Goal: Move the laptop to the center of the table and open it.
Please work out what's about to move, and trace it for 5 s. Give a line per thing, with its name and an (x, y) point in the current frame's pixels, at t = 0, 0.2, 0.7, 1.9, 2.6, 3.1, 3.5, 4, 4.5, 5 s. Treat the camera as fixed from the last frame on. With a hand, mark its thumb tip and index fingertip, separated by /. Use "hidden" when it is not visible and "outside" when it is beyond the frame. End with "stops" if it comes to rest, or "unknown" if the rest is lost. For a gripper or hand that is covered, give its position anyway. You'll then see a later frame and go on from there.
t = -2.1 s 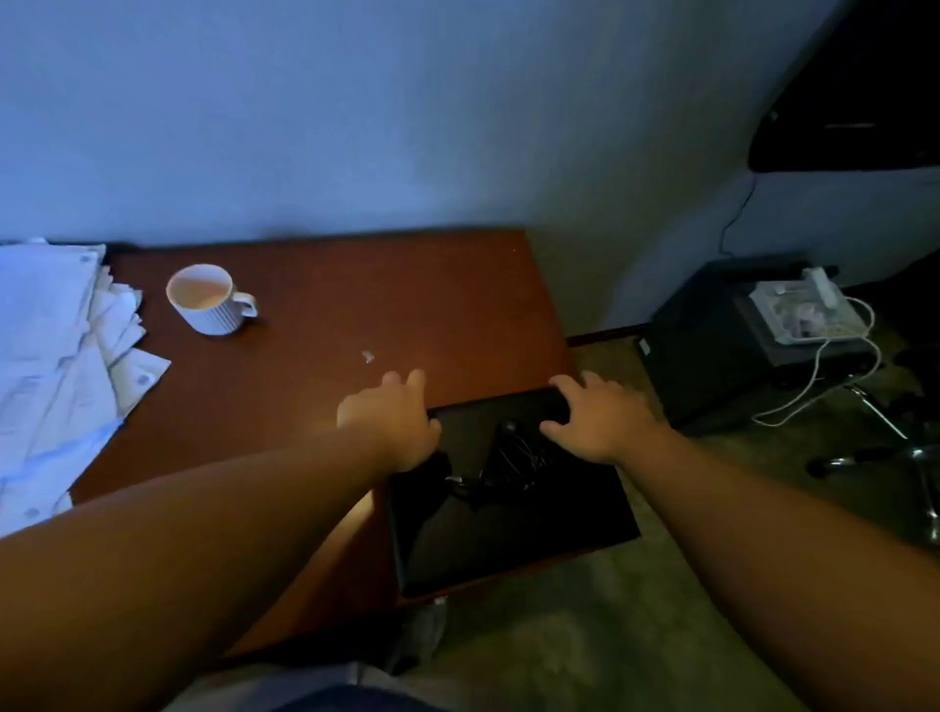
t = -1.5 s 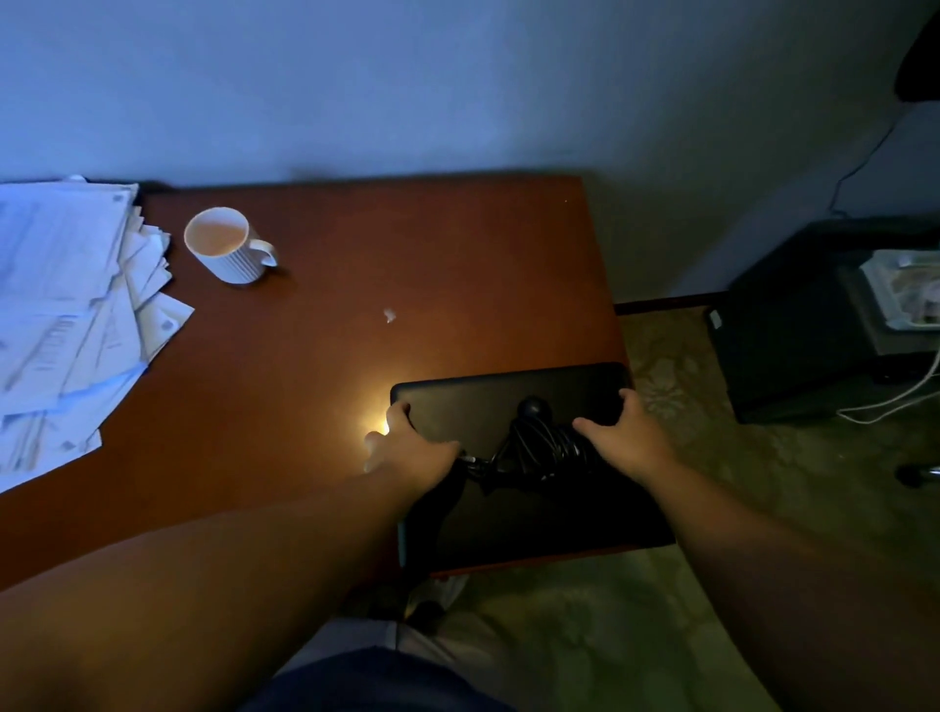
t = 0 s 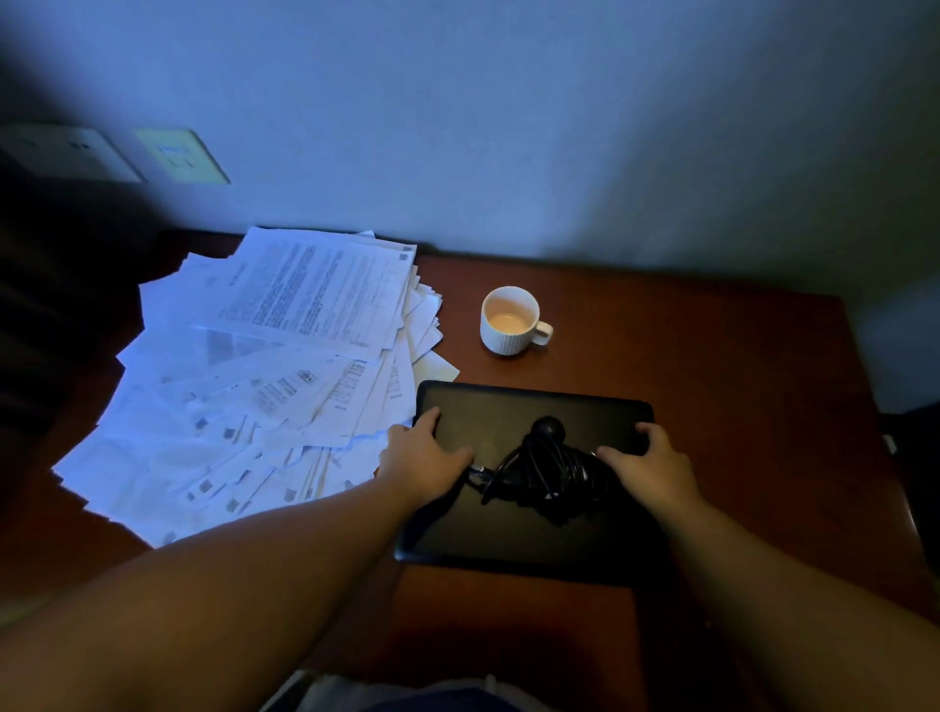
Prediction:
black laptop: (529, 482) (531, 473) (536, 463) (530, 446) (530, 446) (530, 446) (530, 446) (530, 446) (530, 446) (531, 463)
black power cable with adapter: (546, 471) (546, 461) (551, 456) (529, 440) (314, 383) (281, 398) (276, 405) stops
left hand: (472, 446)/(431, 403) (471, 435)/(431, 397) (467, 422)/(440, 402) (503, 463)/(505, 395) (279, 418)/(274, 357) (254, 437)/(235, 366) (379, 432)/(377, 367) (530, 550)/(544, 490) (523, 549)/(566, 482) (530, 556)/(581, 491)
right hand: (595, 446)/(635, 424) (600, 431)/(636, 414) (600, 427)/(635, 415) (542, 412)/(551, 415) (319, 375)/(328, 392) (287, 412)/(290, 382) (390, 428)/(404, 383) (569, 537)/(578, 479) (595, 593)/(589, 546) (582, 627)/(579, 555)

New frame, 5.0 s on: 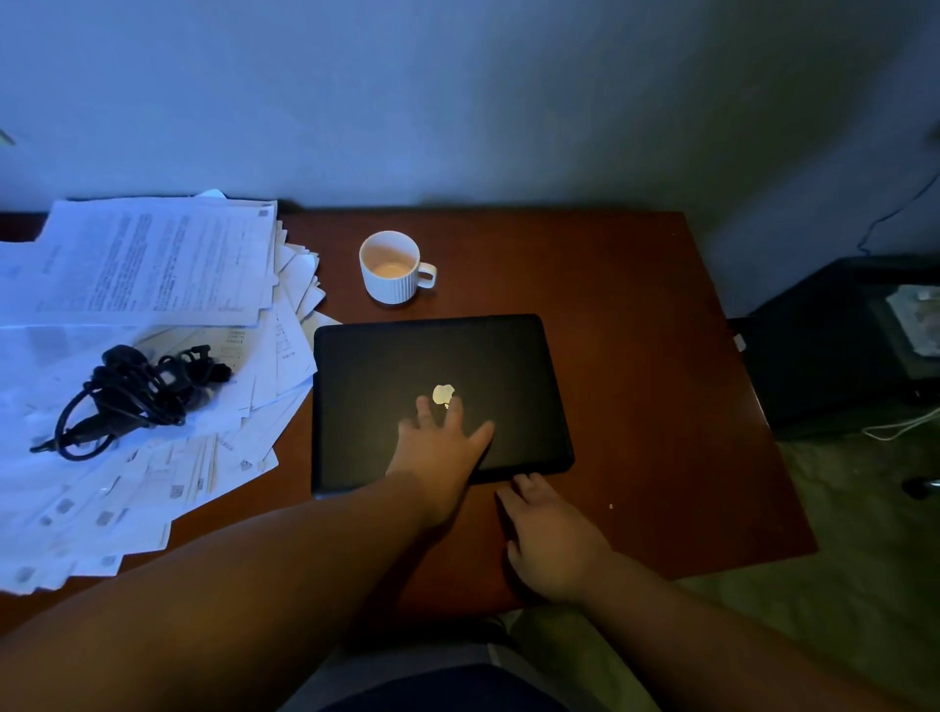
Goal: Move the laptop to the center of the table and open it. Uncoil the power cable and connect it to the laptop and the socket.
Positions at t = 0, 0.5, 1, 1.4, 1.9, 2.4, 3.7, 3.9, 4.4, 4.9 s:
black laptop: (438, 399) (444, 390) (473, 397) (445, 346) (448, 338) (448, 335) (447, 323) stops
black power cable with adapter: (139, 395) (139, 395) (139, 395) (139, 395) (139, 395) (139, 395) (139, 395) (155, 380) (159, 378) (165, 330)
left hand: (451, 486)/(488, 414) (464, 482)/(497, 408) (465, 350)/(501, 309) (431, 209)/(474, 198) (406, 184)/(423, 176) (437, 209)/(440, 162) (132, 419)/(90, 351) (159, 426)/(128, 343) (160, 419)/(136, 351) (208, 362)/(140, 306)
right hand: (506, 534)/(496, 474) (501, 524)/(499, 456) (494, 497)/(509, 486) (492, 498)/(507, 477) (488, 494)/(505, 477) (487, 493)/(506, 481) (217, 418)/(222, 387) (225, 421)/(232, 391) (237, 390)/(222, 379) (217, 325)/(208, 282)

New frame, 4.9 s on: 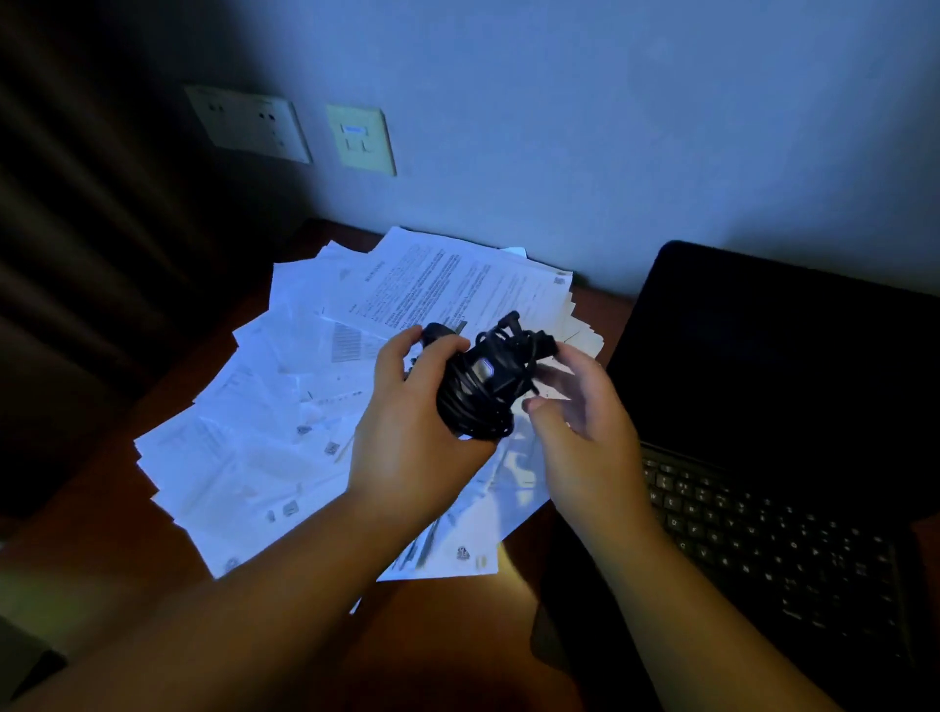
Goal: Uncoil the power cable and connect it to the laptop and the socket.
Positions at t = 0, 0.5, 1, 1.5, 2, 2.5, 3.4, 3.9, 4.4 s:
black power cable with adapter: (485, 382) (462, 527) (451, 600) (511, 578) (517, 573) (521, 564) (518, 586) (518, 582) (521, 577)
left hand: (499, 430)/(468, 346) (481, 539)/(455, 454) (467, 595)/(462, 532) (516, 591)/(533, 519) (515, 574)/(529, 523) (520, 570)/(531, 528) (528, 576)/(541, 530) (524, 575)/(541, 528) (526, 590)/(545, 530)
right hand: (532, 394)/(541, 344) (495, 517)/(506, 483) (502, 585)/(501, 527) (572, 560)/(565, 525) (585, 563)/(558, 516) (563, 552)/(573, 509) (570, 555)/(569, 556) (581, 551)/(573, 572) (573, 553)/(571, 539)

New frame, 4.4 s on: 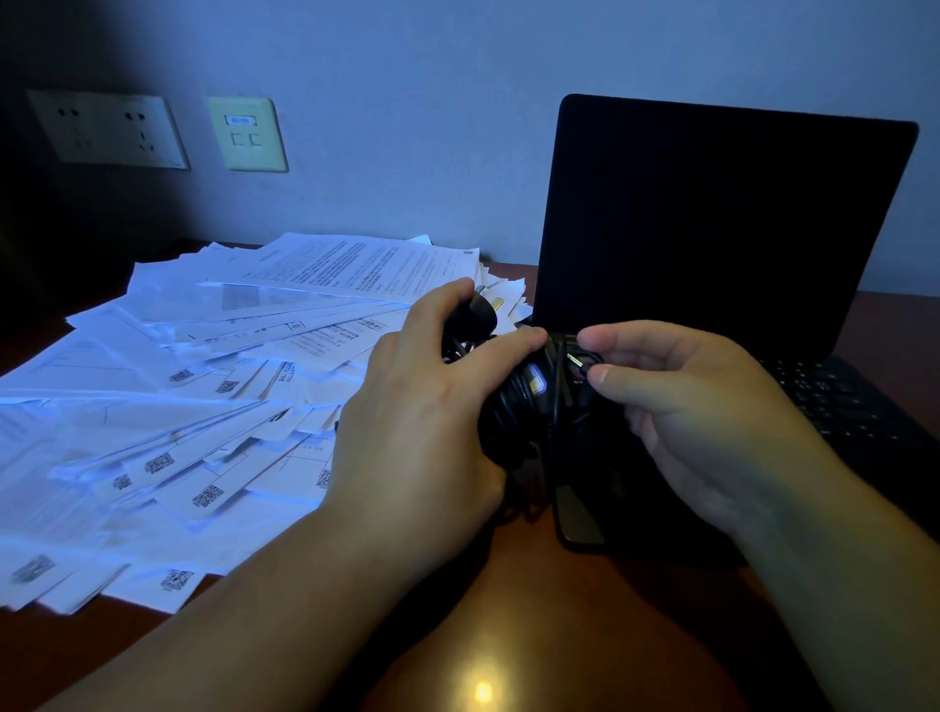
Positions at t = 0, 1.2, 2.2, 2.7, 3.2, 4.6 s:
black power cable with adapter: (532, 393) (536, 384) (495, 346) (506, 382) (515, 407) (505, 366)
left hand: (537, 454)/(543, 325) (530, 451)/(545, 321) (526, 416)/(489, 247) (544, 447)/(539, 274) (551, 448)/(545, 356) (532, 410)/(511, 316)
right hand: (579, 380)/(574, 341) (590, 361)/(578, 336) (533, 383)/(531, 302) unknown

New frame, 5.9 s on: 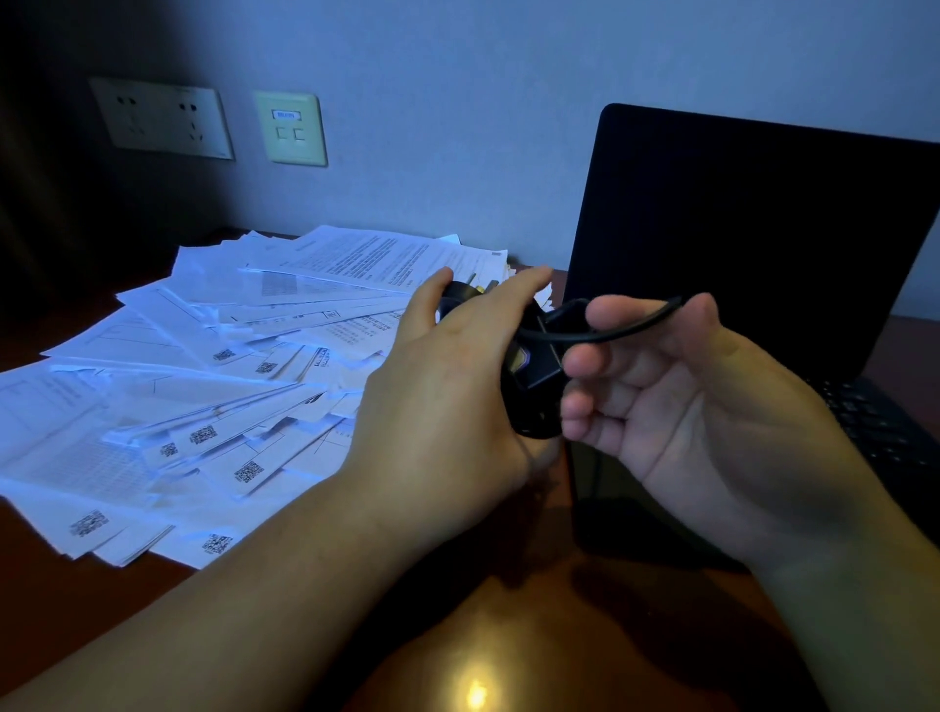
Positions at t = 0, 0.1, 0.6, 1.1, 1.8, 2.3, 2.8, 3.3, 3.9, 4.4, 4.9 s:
black power cable with adapter: (535, 367) (538, 367) (547, 385) (545, 383) (548, 412) (598, 576) hidden outside outside outside outside
left hand: (564, 413)/(538, 269) (567, 421)/(533, 249) (574, 424)/(572, 316) (562, 432)/(569, 317) (578, 488)/(570, 305) outside/(657, 362) unknown
right hand: (679, 298)/(592, 319) (686, 324)/(612, 296) (691, 294)/(689, 298) (686, 283)/(654, 289) outside/(827, 356) outside unknown

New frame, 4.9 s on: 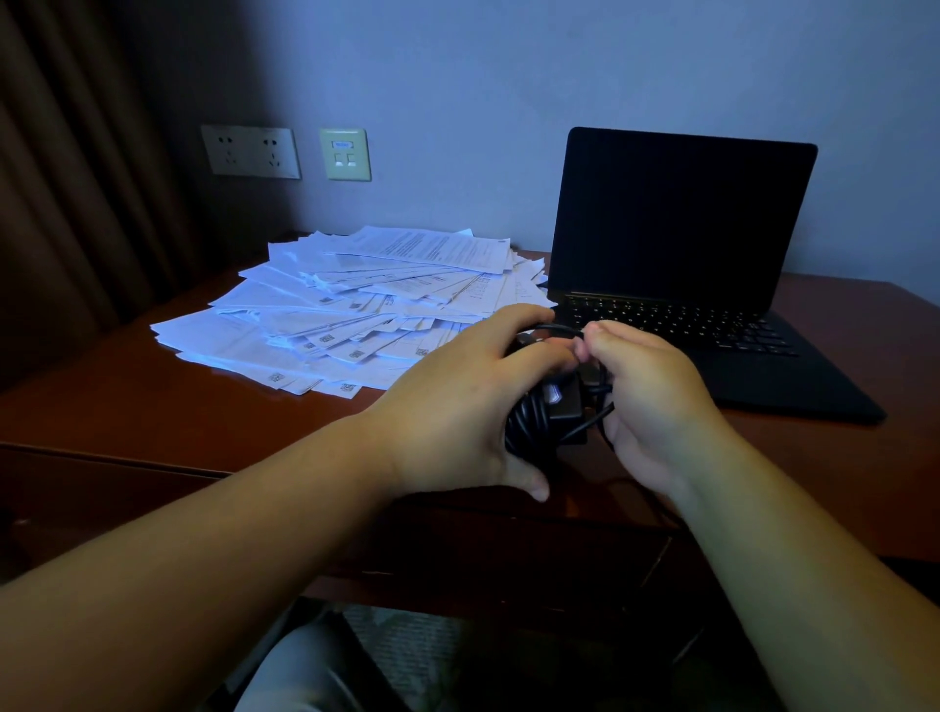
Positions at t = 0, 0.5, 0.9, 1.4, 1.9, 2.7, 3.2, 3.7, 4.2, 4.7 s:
black power cable with adapter: (548, 408) (521, 411) (485, 337) (457, 333) (466, 347) (496, 392) (510, 423) (503, 408) (497, 399) (508, 422)
left hand: (543, 495)/(564, 361) (529, 455)/(534, 356) (529, 380)/(494, 318) (442, 294)/(480, 306) (456, 303)/(500, 322) (496, 355)/(526, 377) (529, 389)/(556, 394) (525, 374)/(540, 384) (512, 354)/(534, 369) (526, 384)/(553, 394)
right hand: (584, 328)/(585, 358) (595, 308)/(588, 335) (614, 301)/(596, 321) (642, 317)/(569, 314) (588, 346)/(558, 318) (568, 260)/(547, 262) (570, 285)/(552, 279) (614, 249)/(552, 295) (569, 345)/(540, 342) (552, 301)/(532, 286)

